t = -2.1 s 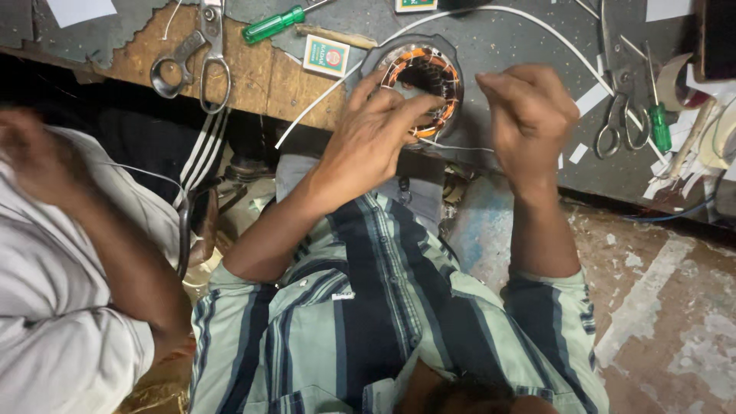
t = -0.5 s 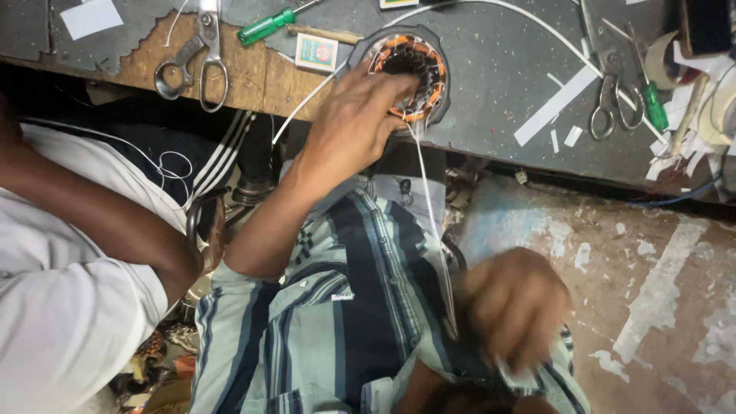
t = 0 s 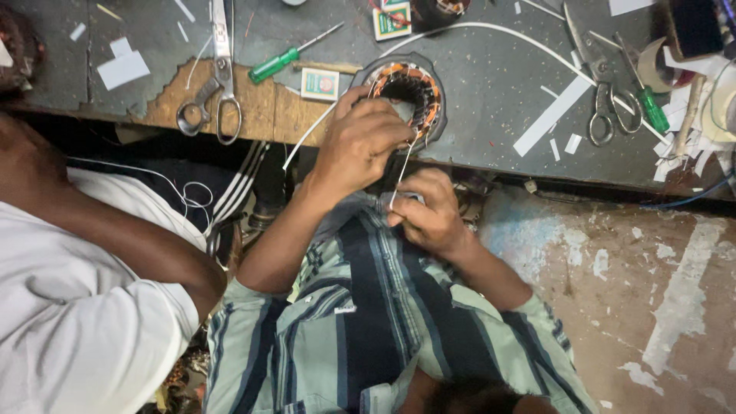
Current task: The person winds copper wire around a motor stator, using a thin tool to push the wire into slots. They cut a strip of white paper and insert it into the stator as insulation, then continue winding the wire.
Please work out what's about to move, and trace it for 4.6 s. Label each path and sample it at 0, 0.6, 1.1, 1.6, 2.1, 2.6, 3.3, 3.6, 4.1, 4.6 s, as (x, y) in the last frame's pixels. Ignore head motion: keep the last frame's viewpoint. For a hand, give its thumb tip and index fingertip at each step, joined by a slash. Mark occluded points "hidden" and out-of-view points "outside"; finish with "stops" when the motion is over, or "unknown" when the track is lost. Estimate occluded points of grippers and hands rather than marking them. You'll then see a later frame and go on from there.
motor stator with copper windings: (401, 100) (386, 106) (384, 101) (390, 94) (390, 98) (390, 97) (390, 93) (390, 96) (391, 93) (404, 96)
white binding thread: (401, 175) (390, 162) (458, 155) (478, 144) (427, 144) (412, 143) (412, 145) (396, 177) (391, 150) (406, 154)
left hand: (395, 140)/(408, 132) (385, 161)/(383, 143) (384, 152)/(387, 135) (391, 145)/(403, 101) (393, 143)/(396, 105) (392, 141)/(396, 94) (392, 135)/(394, 76) (388, 136)/(393, 74) (388, 135)/(410, 116) (396, 148)/(409, 136)
right hand: (384, 210)/(392, 200) (394, 198)/(404, 200) (534, 162)/(525, 176) (606, 133)/(610, 128) (452, 98)/(445, 92) (435, 121)/(415, 112) (406, 173)/(410, 175) (410, 182)/(411, 177) (390, 167)/(403, 159) (418, 143)/(422, 140)

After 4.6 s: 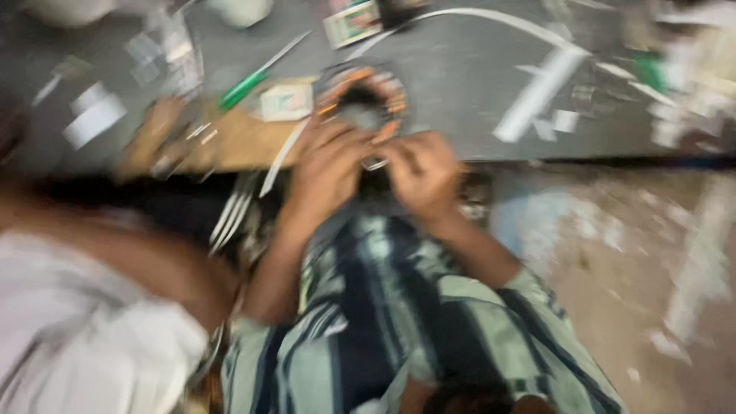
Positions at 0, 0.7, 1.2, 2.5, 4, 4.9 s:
motor stator with copper windings: (361, 103) (361, 96) (346, 97) (353, 111) stops
white binding thread: (374, 162) (393, 129) (381, 168) (364, 164) (385, 161) (375, 161)
left hand: (362, 158)/(372, 144) (365, 142)/(372, 139) (359, 146)/(355, 129) (363, 173)/(365, 162) (348, 185)/(360, 165) (352, 162)/(351, 153)
right hand: (383, 148)/(387, 145) (438, 121)/(449, 119) (398, 206)/(393, 206) (394, 151)/(402, 138) (387, 151)/(386, 147) (385, 155)/(406, 162)

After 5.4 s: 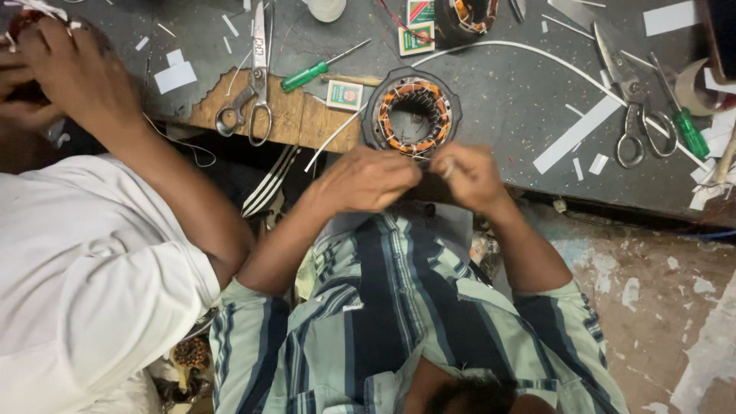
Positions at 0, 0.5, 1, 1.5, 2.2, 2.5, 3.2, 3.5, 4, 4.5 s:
white binding thread: (425, 160) (439, 176) (414, 158) (412, 165) (412, 166) (388, 172) (369, 161) (391, 157) (372, 157) (375, 193)
left hand: (407, 185)/(412, 177) (398, 164)/(406, 157) (397, 162)/(400, 151) (402, 169)/(396, 144) (404, 196)/(406, 185) (400, 170)/(388, 156) (377, 166)/(373, 154) (404, 183)/(407, 172) (388, 177)/(385, 172) (382, 166)/(379, 169)
right hand: (441, 155)/(439, 163) (454, 188)/(443, 189) (419, 160)/(422, 153) (417, 170)/(417, 160) (455, 169)/(444, 176) (423, 193)/(425, 192) (403, 192)/(403, 190) (447, 166)/(437, 172) (408, 193)/(409, 190) (470, 194)/(457, 191)

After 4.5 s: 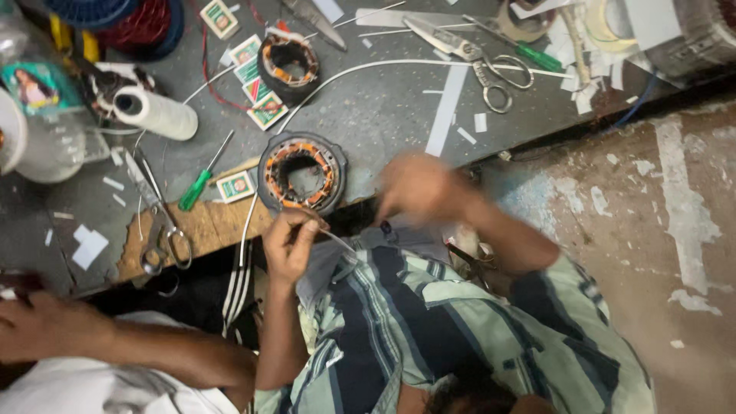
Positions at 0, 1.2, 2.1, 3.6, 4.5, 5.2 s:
white binding thread: (333, 237) (303, 197) (385, 85) stops
large steel scissors: (475, 60) (326, 227) (483, 104) (441, 105) stops
left hand: (311, 222)/(310, 225) (267, 219)/(261, 213) unknown
right hand: (396, 204)/(383, 208) (366, 250)/(364, 240) (494, 134)/(504, 121) (356, 197)/(340, 173) (337, 211)/(334, 199) (346, 206)/(332, 192)

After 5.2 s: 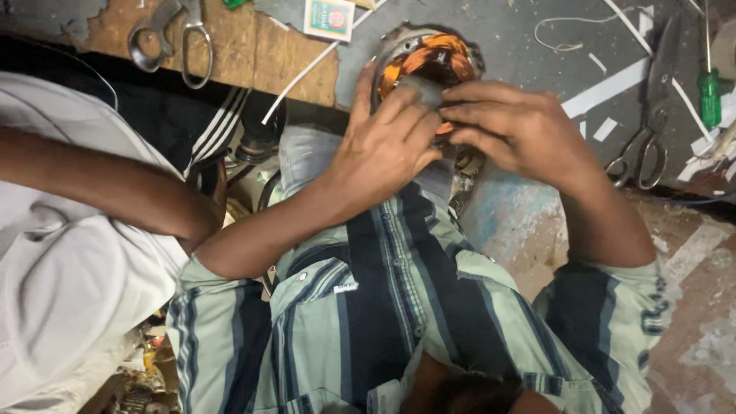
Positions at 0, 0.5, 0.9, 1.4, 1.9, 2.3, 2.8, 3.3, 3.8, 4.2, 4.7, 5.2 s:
motor stator with copper windings: (425, 83) (434, 88) (443, 83) (432, 85) (424, 83) (432, 77) (442, 77) (447, 77) (436, 88) (431, 77) (431, 74) (435, 79)
left hand: (434, 167)/(433, 119) (430, 160)/(435, 129) (417, 157)/(436, 116) (416, 154)/(420, 130) (395, 131)/(418, 125) (417, 132)/(439, 111) (434, 153)/(438, 126) (440, 156)/(454, 115) (428, 151)/(434, 123) (428, 158)/(428, 129) (428, 144)/(426, 129) (432, 146)/(434, 123)
right hand: (454, 142)/(450, 114) (480, 135)/(481, 104) (450, 154)/(454, 110) (434, 147)/(440, 124) (431, 148)/(436, 124) (443, 135)/(451, 101) (458, 135)/(458, 117) (511, 105)/(503, 89) (447, 150)/(448, 119) (446, 150)/(448, 124) (446, 142)/(453, 123) (444, 141)/(452, 116)

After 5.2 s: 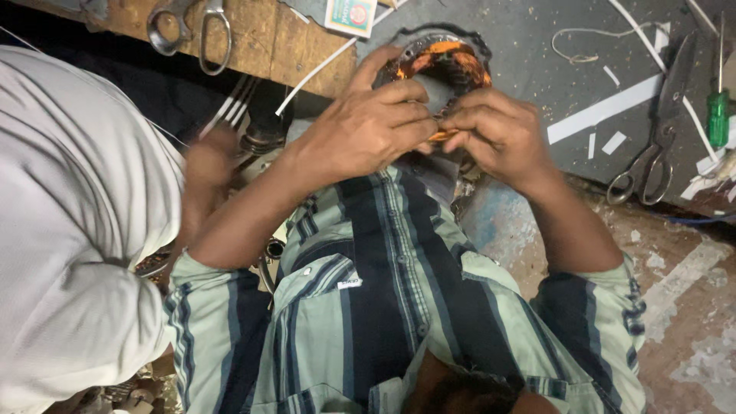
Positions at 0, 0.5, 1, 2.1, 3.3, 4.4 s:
motor stator with copper windings: (435, 83) (427, 89) (450, 88) (431, 89) (435, 96) (466, 88)
left hand: (427, 149)/(430, 127) (428, 168)/(439, 113) (424, 162)/(435, 131) (420, 153)/(417, 140) (422, 165)/(433, 141) (453, 67)/(460, 12)
right hand: (439, 146)/(448, 121) (454, 160)/(455, 106) (450, 146)/(460, 126) (437, 153)/(441, 132) (451, 159)/(455, 144) (529, 101)/(537, 74)

